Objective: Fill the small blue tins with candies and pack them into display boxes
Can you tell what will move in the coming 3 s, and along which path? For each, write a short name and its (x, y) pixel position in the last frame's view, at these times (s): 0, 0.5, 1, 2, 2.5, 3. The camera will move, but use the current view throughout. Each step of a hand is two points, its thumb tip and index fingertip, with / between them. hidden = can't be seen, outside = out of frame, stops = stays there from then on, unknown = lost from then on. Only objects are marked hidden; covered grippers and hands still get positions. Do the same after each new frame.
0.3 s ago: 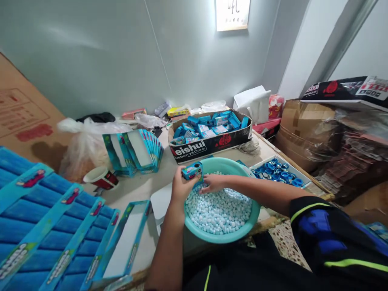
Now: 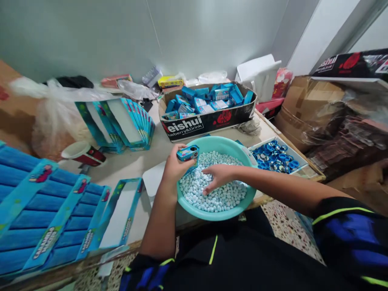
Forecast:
small blue tin: (188, 154) (196, 154) (196, 155) (201, 159) stops
handful of white and pale blue candies: hidden hidden (217, 161) (208, 147) (212, 142) (210, 147)
left hand: (196, 160)/(187, 149) (202, 162)/(197, 151) (202, 161)/(193, 150) (207, 167)/(203, 156) (206, 166)/(201, 155) (206, 166)/(199, 151)
right hand: (205, 196)/(200, 173) (207, 186)/(201, 169) (211, 170)/(209, 167) (204, 134)/(209, 137) (217, 119)/(212, 139) (205, 129)/(204, 139)

